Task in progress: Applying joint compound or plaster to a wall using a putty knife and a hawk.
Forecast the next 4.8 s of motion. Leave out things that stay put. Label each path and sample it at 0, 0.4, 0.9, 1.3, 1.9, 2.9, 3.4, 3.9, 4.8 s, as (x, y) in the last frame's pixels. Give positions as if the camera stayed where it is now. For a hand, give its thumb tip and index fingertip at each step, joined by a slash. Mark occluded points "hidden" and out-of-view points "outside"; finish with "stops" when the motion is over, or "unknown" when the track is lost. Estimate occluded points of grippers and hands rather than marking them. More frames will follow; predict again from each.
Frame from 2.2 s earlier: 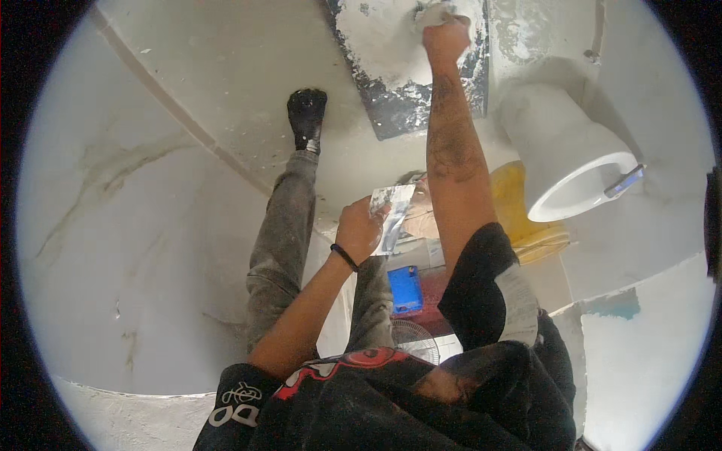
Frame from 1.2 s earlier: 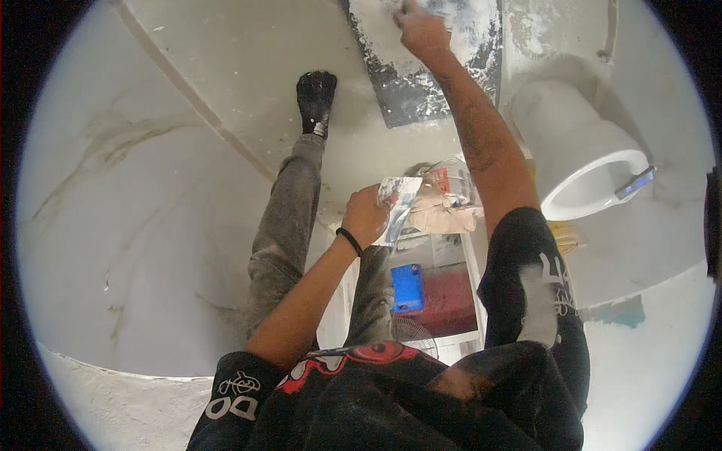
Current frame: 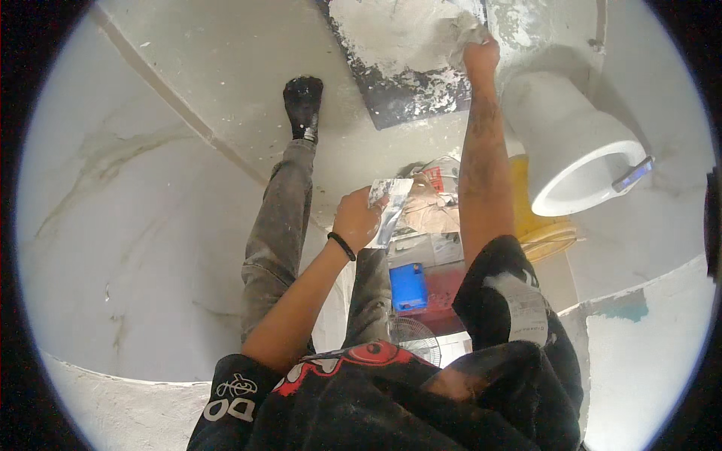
wide steel putty knife: (466, 34) (420, 9) (444, 10) (395, 45) hidden (512, 168) hidden hidden hidden
right hand: (459, 39)/(465, 27) (413, 19)/(413, 8) (446, 30)/(435, 16) (395, 63)/(390, 45) (408, 9)/(412, 1) (562, 190)/(547, 181) unknown

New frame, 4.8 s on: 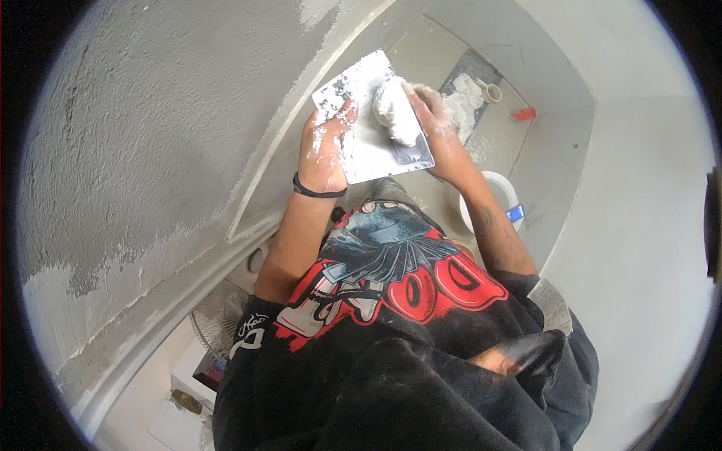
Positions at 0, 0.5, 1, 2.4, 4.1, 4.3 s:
flat steel plate used as a hawk: (372, 118) (355, 116) (364, 125) (326, 175) (315, 173) (307, 185)
wide steel putty knife: (413, 104) (424, 122) (455, 131) (406, 145) (403, 31) (397, 27)
left hand: (352, 110)/(354, 90) (338, 109)/(343, 91) (343, 119)/(351, 101) (323, 180)/(326, 160) (299, 181)/(303, 167) (296, 195)/(293, 181)
right hand: (419, 136)/(408, 87) (431, 151)/(435, 124) (471, 137)/(467, 118) (419, 141)/(408, 122) (402, 43)/(407, 36) (393, 38)/(401, 27)

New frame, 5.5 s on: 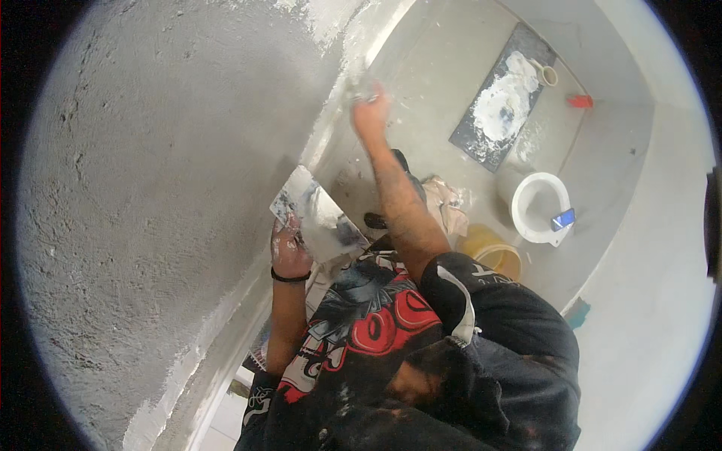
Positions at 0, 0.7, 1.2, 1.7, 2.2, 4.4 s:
flat steel plate used as a hawk: (317, 214) (322, 226) (321, 217) (319, 217) (298, 211) (319, 254)
wide steel putty knife: (367, 90) (376, 35) (396, 51) (349, 37) (353, 172) (445, 52)
left hand: (300, 220)/(303, 208) (310, 233)/(306, 220) (305, 225)/(298, 207) (293, 223)/(296, 204) (280, 222)/(274, 208) (310, 260)/(304, 252)
right hand: (362, 95)/(370, 76) (369, 49)/(378, 31) (393, 62)/(398, 45) (349, 55)/(360, 22) (373, 206)/(361, 171) (446, 48)/(449, 43)

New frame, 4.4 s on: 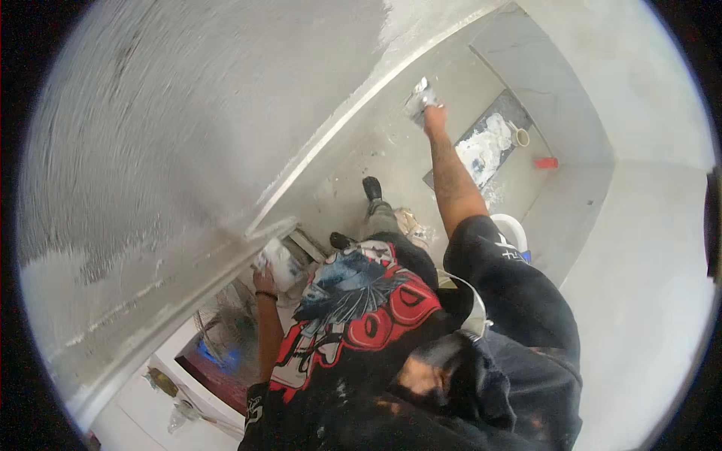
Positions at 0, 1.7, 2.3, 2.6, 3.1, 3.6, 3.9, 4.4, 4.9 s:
flat steel plate used as a hawk: (280, 265) (285, 286) (293, 276) (295, 273) (300, 255) (304, 256) (306, 256) (308, 250) (319, 214)
wide steel putty knife: (421, 101) (406, 55) (387, 86) (432, 55) (385, 74) (417, 42) (383, 70) (413, 39) (377, 128)
left hand: (271, 269)/(266, 260) (264, 292)/(270, 279) (286, 283)/(284, 272) (285, 276)/(276, 267) (285, 243)/(285, 241) (299, 260)/(294, 251) (292, 256)/(290, 248) (293, 249)/(290, 240) (290, 226)/(298, 210)
right hand: (422, 98)/(426, 95) (402, 62)/(406, 49) (384, 96)/(395, 77) (429, 64)/(436, 52) (383, 89)/(389, 68) (412, 51)/(419, 38) (378, 85)/(386, 65) (409, 52)/(418, 37) (393, 141)/(396, 115)

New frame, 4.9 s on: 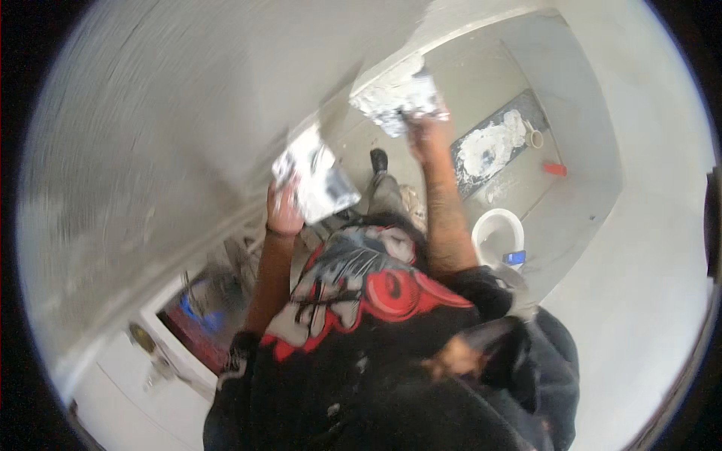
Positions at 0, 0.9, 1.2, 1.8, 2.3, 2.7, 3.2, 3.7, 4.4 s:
flat steel plate used as a hawk: (314, 176) (306, 167) (315, 155) (382, 128) (390, 143) (343, 171) (284, 239) (284, 244) (277, 260)
wide steel putty knife: (397, 96) (349, 178) (389, 136) (399, 123) (425, 170) (443, 95) (427, 31) (364, 66) (409, 33)
left hand: (280, 184)/(292, 167) (287, 168)/(284, 147) (297, 168)/(291, 150) (378, 110)/(381, 111) (381, 139)/(382, 136) (349, 165)/(346, 156) (288, 239)/(278, 227) (289, 247)/(277, 237) (285, 261)/(275, 255)
right hand: (413, 113)/(420, 87) (365, 203)/(338, 188) (414, 148)/(386, 131) (426, 132)/(405, 120) (434, 172)/(426, 158) (446, 109)/(446, 96) (423, 43)/(428, 30) (358, 86)/(371, 61) (396, 46)/(411, 27)

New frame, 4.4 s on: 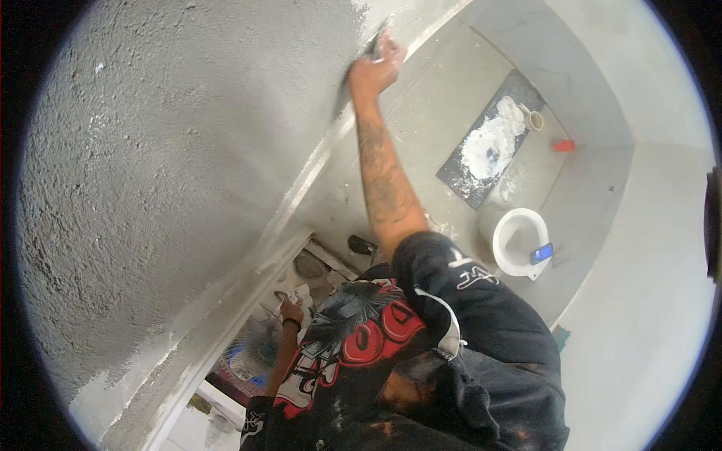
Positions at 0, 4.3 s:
flat steel plate used as a hawk: (294, 300) (293, 323)
wide steel putty knife: (380, 41) (439, 66)
left hand: (302, 300)/(292, 295) (292, 325)/(283, 321)
right hand: (370, 57)/(381, 34) (425, 84)/(432, 64)

